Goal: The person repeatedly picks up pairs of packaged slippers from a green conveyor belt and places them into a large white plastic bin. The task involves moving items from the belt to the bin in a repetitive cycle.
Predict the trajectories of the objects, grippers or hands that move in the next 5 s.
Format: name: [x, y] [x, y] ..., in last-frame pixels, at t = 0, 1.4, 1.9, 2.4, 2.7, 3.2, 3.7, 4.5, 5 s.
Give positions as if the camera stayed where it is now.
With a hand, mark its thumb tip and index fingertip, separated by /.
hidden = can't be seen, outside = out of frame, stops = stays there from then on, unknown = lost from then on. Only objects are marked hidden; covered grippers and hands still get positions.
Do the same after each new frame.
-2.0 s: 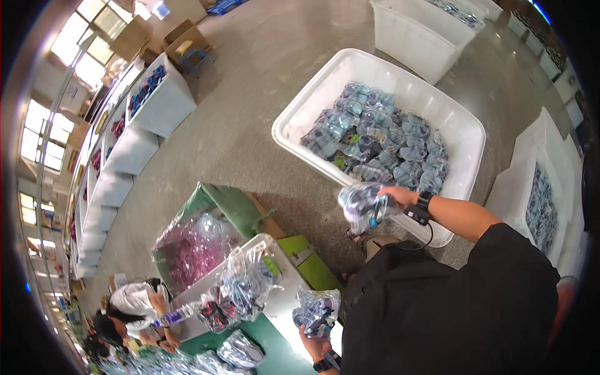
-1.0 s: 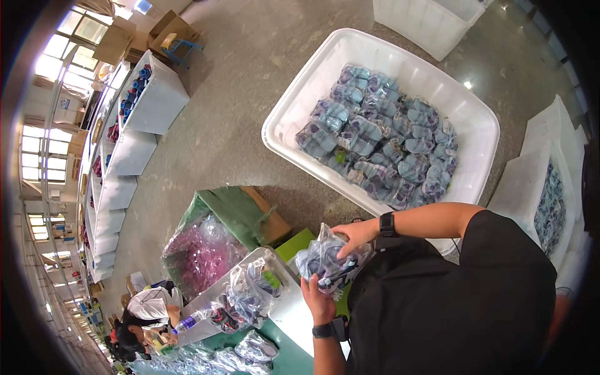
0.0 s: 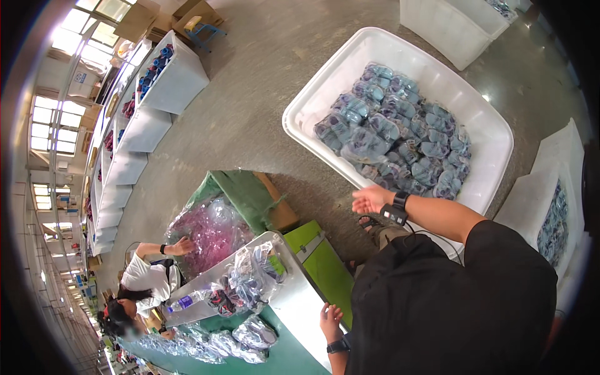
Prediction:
bagged pair of light blue slippers: [255, 332] [255, 332] [260, 334] [269, 332] [267, 358] [278, 335] [284, 337] [385, 224] [454, 107]
bagged pair of light blue slippers: [243, 351] [258, 351] [265, 361] outside outside [282, 371] [294, 358] [320, 308] [325, 285]
left hand: [330, 307]/[328, 304] [264, 348]/[254, 353] [284, 347]/[282, 346] [332, 359]/[323, 360] [323, 356]/[315, 361] [318, 350]/[305, 354] [310, 353]/[309, 348] [308, 320]/[303, 309] [311, 301]/[306, 293]
right hand: [357, 190]/[356, 194] [335, 260]/[335, 252] [266, 314]/[256, 300] [276, 317]/[264, 305] [282, 333]/[271, 338] [297, 317]/[283, 304] [292, 322]/[293, 309] [394, 207]/[391, 212] [420, 134]/[416, 144]

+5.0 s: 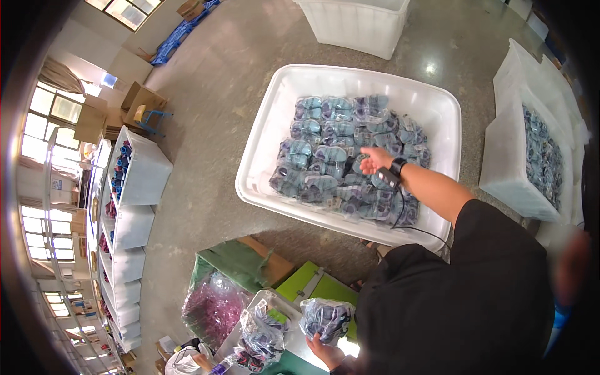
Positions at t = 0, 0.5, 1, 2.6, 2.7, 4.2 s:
bagged pair of light blue slippers: [325, 320] [332, 279] [361, 201] hidden hidden hidden
bagged pair of light blue slippers: hidden hidden hidden [297, 369] [297, 368] [341, 359]
left hand: [318, 337]/[311, 333] [318, 295]/[308, 287] [329, 312]/[321, 309] outside outside [344, 370]/[337, 368]
right hand: [355, 153]/[358, 162] [334, 271]/[327, 258] [372, 185]/[369, 189] [345, 246]/[345, 244] [346, 248]/[345, 245] [319, 347]/[318, 337]

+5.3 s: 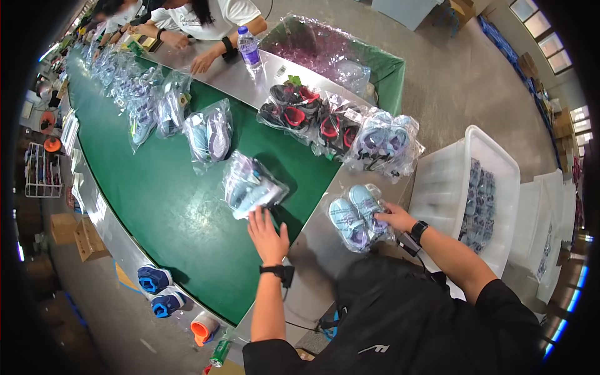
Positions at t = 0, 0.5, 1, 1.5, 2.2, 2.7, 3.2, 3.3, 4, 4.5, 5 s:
bagged pair of light blue slippers: [360, 217] [361, 217] [362, 220] [364, 219] [422, 219] [474, 242] [493, 230] [493, 230] [493, 230] hidden hidden
bagged pair of light blue slippers: [252, 186] [258, 180] [279, 197] [304, 239] [312, 232] [384, 227] [431, 215] [442, 215] [477, 233] [474, 213] hidden
left hand: [282, 223]/[264, 207] [255, 219]/[239, 210] [272, 196]/[251, 185] [302, 278]/[288, 267] [297, 240]/[286, 234] [372, 231]/[351, 216] [420, 219]/[416, 199] [435, 215]/[429, 194] [424, 229]/[415, 220] [367, 242]/[358, 232] [320, 225]/[308, 217]
right hand: [376, 216]/[376, 208] [374, 214]/[373, 207] [378, 221]/[377, 213] [377, 219]/[377, 213] [422, 212]/[413, 217] [466, 248]/[461, 249] [464, 219]/[453, 219] [466, 216]/[451, 214] [480, 243]/[474, 239] [451, 223]/[444, 225] [445, 234]/[442, 237]

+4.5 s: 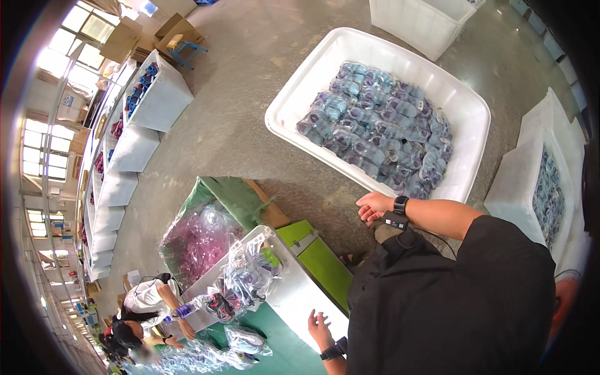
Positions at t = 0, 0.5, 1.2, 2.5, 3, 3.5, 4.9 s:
bagged pair of light blue slippers: [247, 339] [247, 339] [258, 323] [295, 317] [323, 285] [395, 190] [441, 115]
left hand: [320, 314]/[314, 310] [300, 327]/[295, 327] [263, 332]/[267, 336] [302, 325]/[291, 328] [307, 302]/[307, 294] [341, 278]/[334, 273] [332, 310]/[328, 307]
right hand: [357, 203]/[359, 206] [375, 198]/[377, 199] [372, 210]/[372, 208] [336, 246]/[339, 244] [323, 283]/[320, 273] [402, 181]/[405, 188] [417, 159]/[414, 166]

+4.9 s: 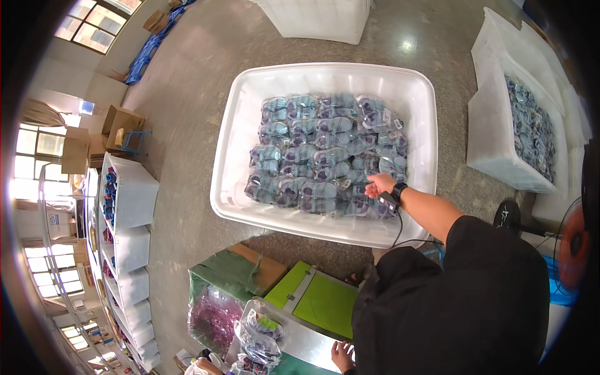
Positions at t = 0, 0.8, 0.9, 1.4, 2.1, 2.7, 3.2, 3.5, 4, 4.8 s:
bagged pair of light blue slippers: outside outside outside [309, 374] [326, 355] [322, 346] [328, 303] [353, 235] [372, 145] [372, 145]
left hand: [339, 344]/[338, 340] [330, 347]/[329, 346] [326, 354]/[326, 354] outside [338, 369]/[331, 371] [325, 363]/[325, 355] [325, 324]/[319, 314] [333, 315]/[321, 308] [336, 332]/[333, 329] [328, 351]/[326, 349]
right hand: [366, 177]/[367, 184] [384, 200]/[388, 203] [382, 204]/[385, 205] [356, 249]/[357, 242] [354, 270]/[356, 262] [321, 304]/[322, 298] [325, 298]/[325, 292] [358, 219]/[359, 224] [366, 204]/[370, 206] [378, 212]/[381, 211]

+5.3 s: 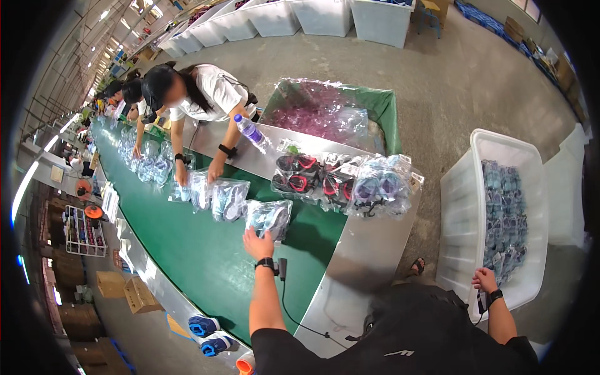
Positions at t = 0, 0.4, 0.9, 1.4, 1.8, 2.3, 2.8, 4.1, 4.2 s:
bagged pair of light blue slippers: [268, 219] [280, 227] [329, 253] [345, 258] [434, 256] [492, 258] [496, 267] stops
bagged pair of light blue slippers: [229, 199] [229, 199] [229, 199] [229, 199] [229, 199] [229, 199] [229, 199] [249, 208] [249, 210]
left hand: [268, 232]/[252, 227] [276, 234]/[264, 235] [322, 280]/[303, 275] [339, 268]/[323, 259] [433, 267]/[424, 242] [438, 268]/[433, 257] [396, 275]/[390, 266] [269, 222]/[254, 213] [270, 223]/[254, 215]
right hand: [477, 272]/[476, 272] [469, 279]/[469, 276] [461, 274]/[461, 271] [459, 261]/[457, 258] [459, 257]/[447, 251] [502, 271]/[498, 267] [478, 270]/[470, 272] [478, 268]/[478, 269] [478, 267]/[477, 268]

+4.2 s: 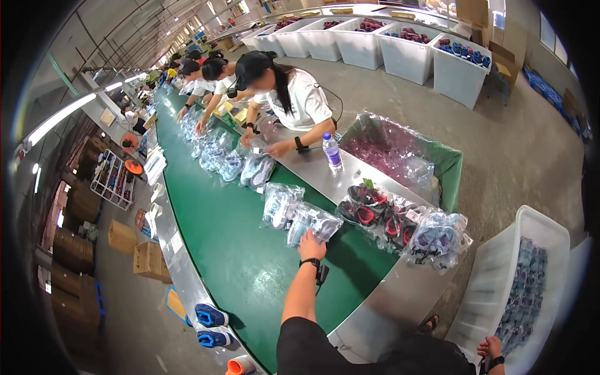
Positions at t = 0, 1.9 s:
bagged pair of light blue slippers: [314, 226] [484, 325]
left hand: [323, 244]/[310, 231] [467, 319]/[464, 312]
right hand: [489, 336]/[488, 337] [485, 330]/[482, 323]

